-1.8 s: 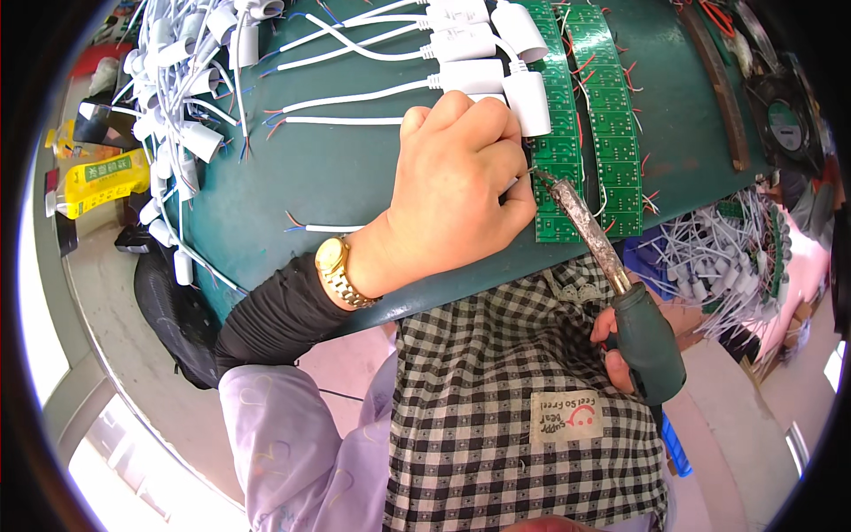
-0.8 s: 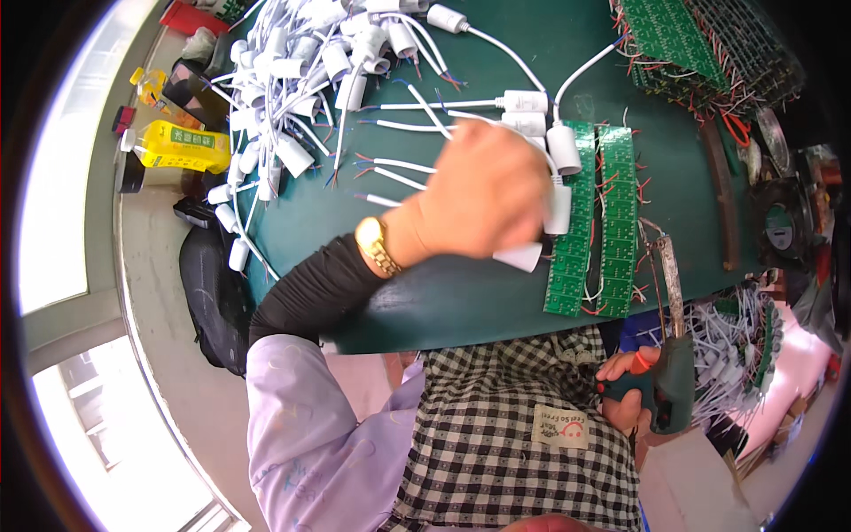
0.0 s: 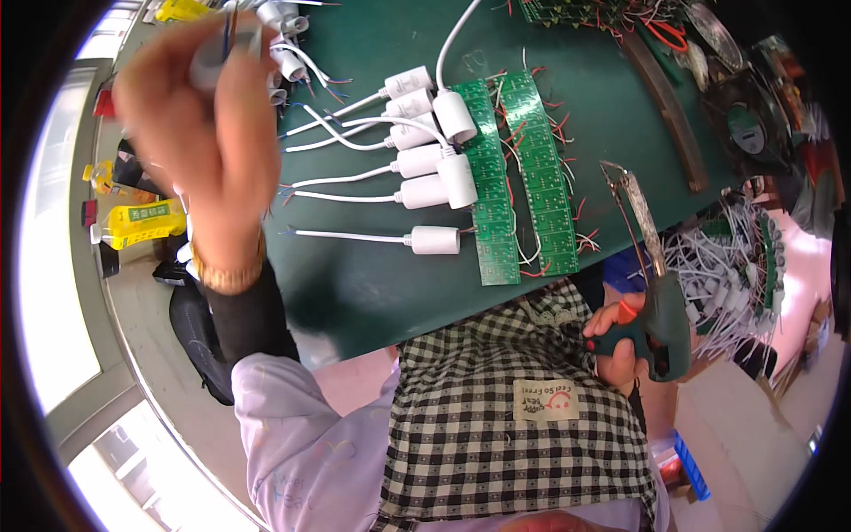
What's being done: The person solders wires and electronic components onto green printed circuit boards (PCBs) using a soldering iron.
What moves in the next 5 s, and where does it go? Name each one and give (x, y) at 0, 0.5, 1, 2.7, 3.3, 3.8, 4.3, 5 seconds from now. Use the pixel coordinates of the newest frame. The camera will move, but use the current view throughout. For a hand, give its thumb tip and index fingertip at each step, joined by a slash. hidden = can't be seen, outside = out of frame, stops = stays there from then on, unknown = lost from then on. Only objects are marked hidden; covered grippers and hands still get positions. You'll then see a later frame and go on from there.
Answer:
green soldering gun: (666, 317) (659, 323) (643, 342) (645, 356) (635, 360) (622, 360) (643, 363) (660, 329)
white lamp socket with cable: (219, 60) (464, 259) (462, 268) hidden hidden hidden hidden (475, 257)
left hand: (265, 57)/(253, 27) (464, 275)/(480, 264) (469, 255)/(470, 254) (481, 245)/(484, 240) (477, 244)/(481, 239) (484, 246)/(485, 242) (485, 242)/(487, 240) (464, 266)/(470, 244)
right hand: (620, 344)/(636, 294) (610, 353)/(624, 293) (594, 373)/(608, 313) (601, 382)/(600, 336) (593, 392)/(597, 332) (595, 386)/(590, 351) (591, 380)/(592, 359) (614, 358)/(626, 299)

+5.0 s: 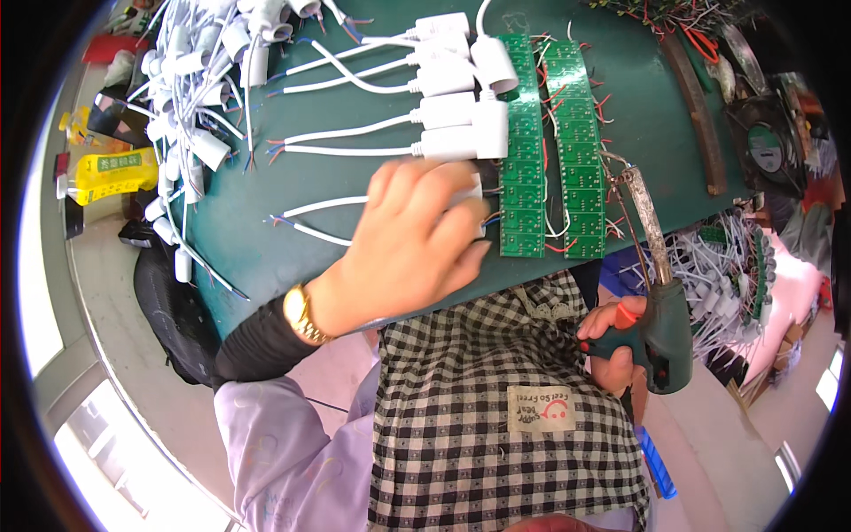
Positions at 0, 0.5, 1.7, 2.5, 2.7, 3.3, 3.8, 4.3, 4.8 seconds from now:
green soldering gun: (668, 327) (685, 325) (671, 327) (656, 339) (653, 346) (617, 362) (630, 364) (643, 367) (639, 369)
white lamp socket with cable: (476, 231) (477, 127) (506, 188) stops
white lamp socket with cable: hidden hidden (397, 206) (440, 239) (448, 237) (458, 239) stops
left hand: (460, 242)/(473, 215) (480, 207)/(500, 181) (421, 221)/(432, 206) (455, 257)/(463, 254) (461, 241)/(471, 244) (472, 246)/(478, 242) stops
right hand: (618, 355)/(633, 292) (644, 355)/(654, 294) (622, 345)/(639, 293) (607, 360)/(624, 303) (597, 370)/(618, 313) (587, 382)/(576, 360) (587, 385)/(588, 346) (602, 394)/(607, 332) (599, 393)/(585, 352)

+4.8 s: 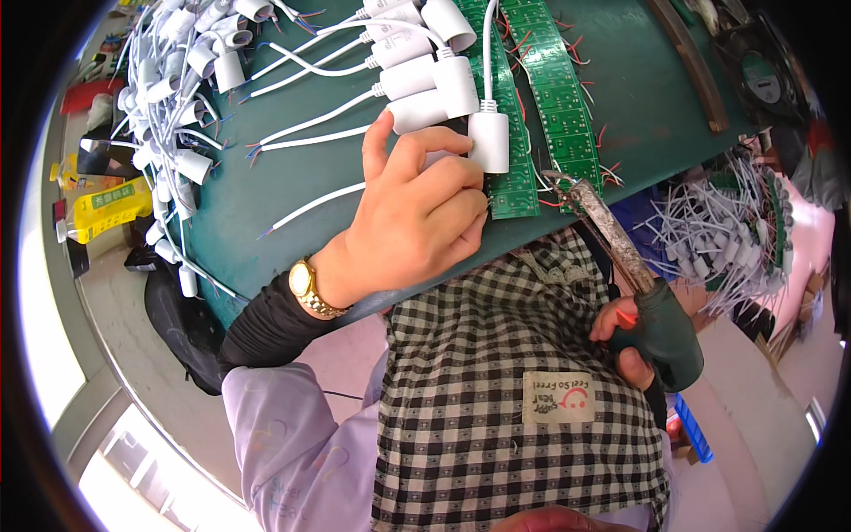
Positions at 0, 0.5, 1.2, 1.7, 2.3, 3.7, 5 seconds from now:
green soldering gun: (666, 329) (644, 324) (676, 329) (683, 313) (691, 294) (655, 420) (745, 207)
green circuit board strip with white sockets: (508, 104) (508, 104) (508, 104) (508, 104) (501, 111) (772, 176) hidden
white lamp socket with cable: (459, 210) (469, 211) (482, 203) (483, 206) (449, 209) hidden hidden
left hand: (470, 207)/(471, 206) (478, 212)/(481, 209) (485, 200)/(489, 203) (484, 203)/(487, 205) (465, 38)/outside (772, 173)/(767, 174) outside
right hand: (625, 359)/(607, 315) (618, 354)/(601, 321) (629, 357)/(621, 310) (641, 351)/(645, 282) (649, 321)/(659, 264) (654, 408)/(672, 395) (728, 230)/(705, 171)

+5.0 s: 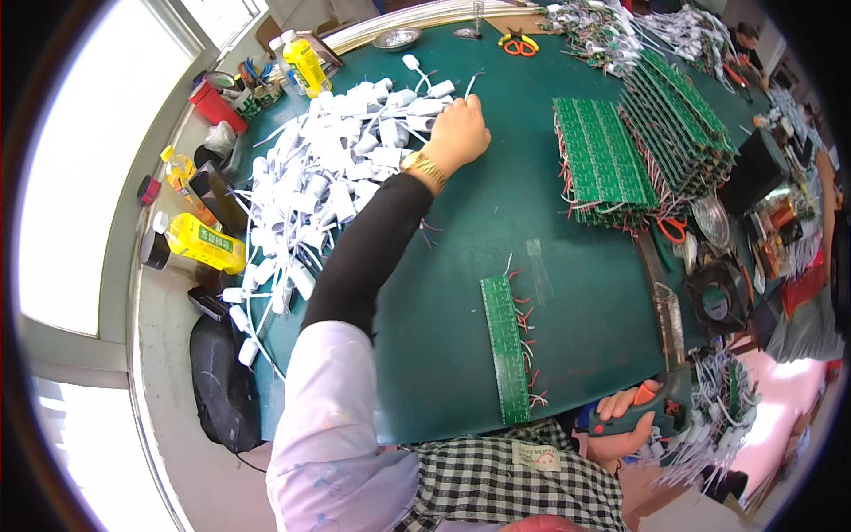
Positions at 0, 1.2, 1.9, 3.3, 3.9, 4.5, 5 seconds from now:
green soldering gun: (673, 399) (648, 373) (636, 354) (579, 357) (597, 361) (627, 357) (627, 356)
white lamp socket with cable: (461, 109) (458, 283) (463, 279) (475, 281) (472, 281) stops
left hand: (480, 128)/(470, 113) (465, 294)/(474, 284) (469, 280)/(470, 275) (477, 281)/(474, 279) stops
right hand: (658, 414)/(651, 380) (621, 399)/(615, 366) (607, 390)/(597, 352) (546, 391)/(547, 364) (556, 392)/(563, 355) (588, 385)/(593, 353) (589, 383)/(595, 349)

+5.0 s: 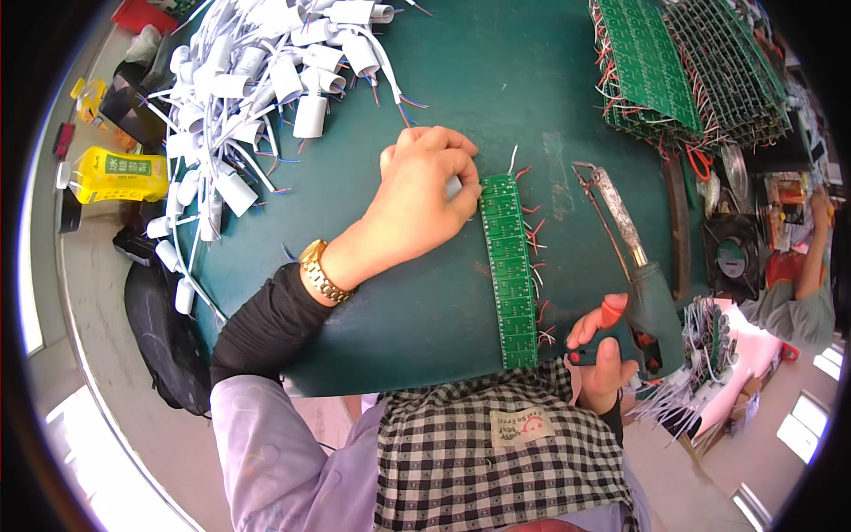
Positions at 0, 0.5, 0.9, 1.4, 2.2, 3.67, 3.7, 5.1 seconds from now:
green soldering gun: (653, 313) (636, 309) (640, 304) (601, 306) (586, 300) (639, 326) (641, 325) (664, 320)
white lamp socket with cable: (453, 186) (449, 183) (435, 184) (437, 188) (435, 187) (475, 180) stops
white lamp socket with cable: hidden hidden hidden hidden hidden (365, 53) (369, 53) (476, 209)
left hand: (467, 188)/(462, 186) (456, 194)/(459, 191) (449, 187)/(449, 183) (444, 188)/(445, 185) (447, 189)/(446, 185) (357, 67)/(385, 44) (359, 67)/(385, 45) (492, 209)/(489, 207)
right hand: (608, 340)/(613, 292) (589, 339)/(591, 290) (591, 339)/(594, 289) (547, 350)/(555, 298) (541, 337)/(541, 326) (621, 350)/(598, 305) (622, 350)/(599, 306) (637, 354)/(621, 303)

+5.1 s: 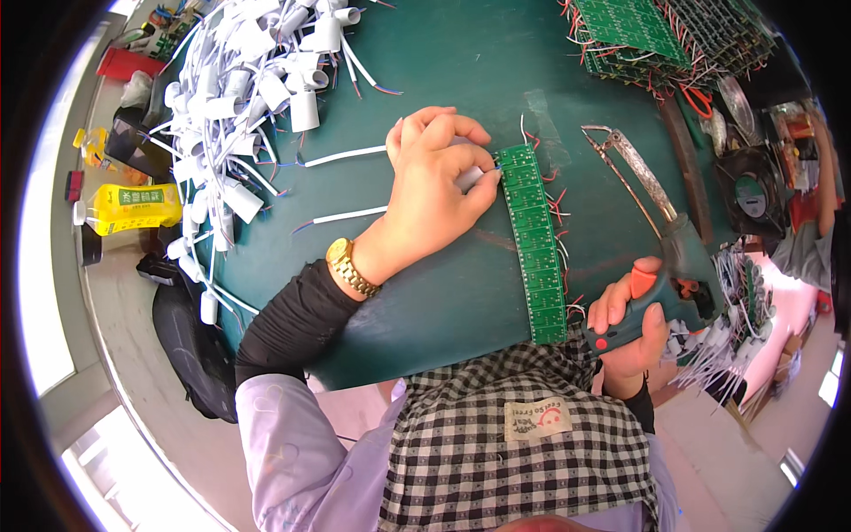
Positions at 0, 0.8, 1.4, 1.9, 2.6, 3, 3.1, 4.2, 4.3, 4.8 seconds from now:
green soldering gun: (686, 266) (628, 287) (622, 284) (671, 278) (667, 279) (664, 276) (664, 276) (620, 298) (623, 296) (678, 272)
white lamp socket with cable: (468, 180) (475, 178) (475, 179) (478, 178) (473, 178) (474, 183) (474, 184) (480, 184) stops
right hand: (662, 307)/(637, 255) (583, 328)/(584, 284) (581, 327)/(579, 306) (630, 319)/(621, 270) (631, 316)/(618, 268) (625, 317)/(615, 268) (625, 317)/(615, 268) (576, 339)/(580, 310) (578, 340)/(581, 309) (645, 313)/(630, 260)

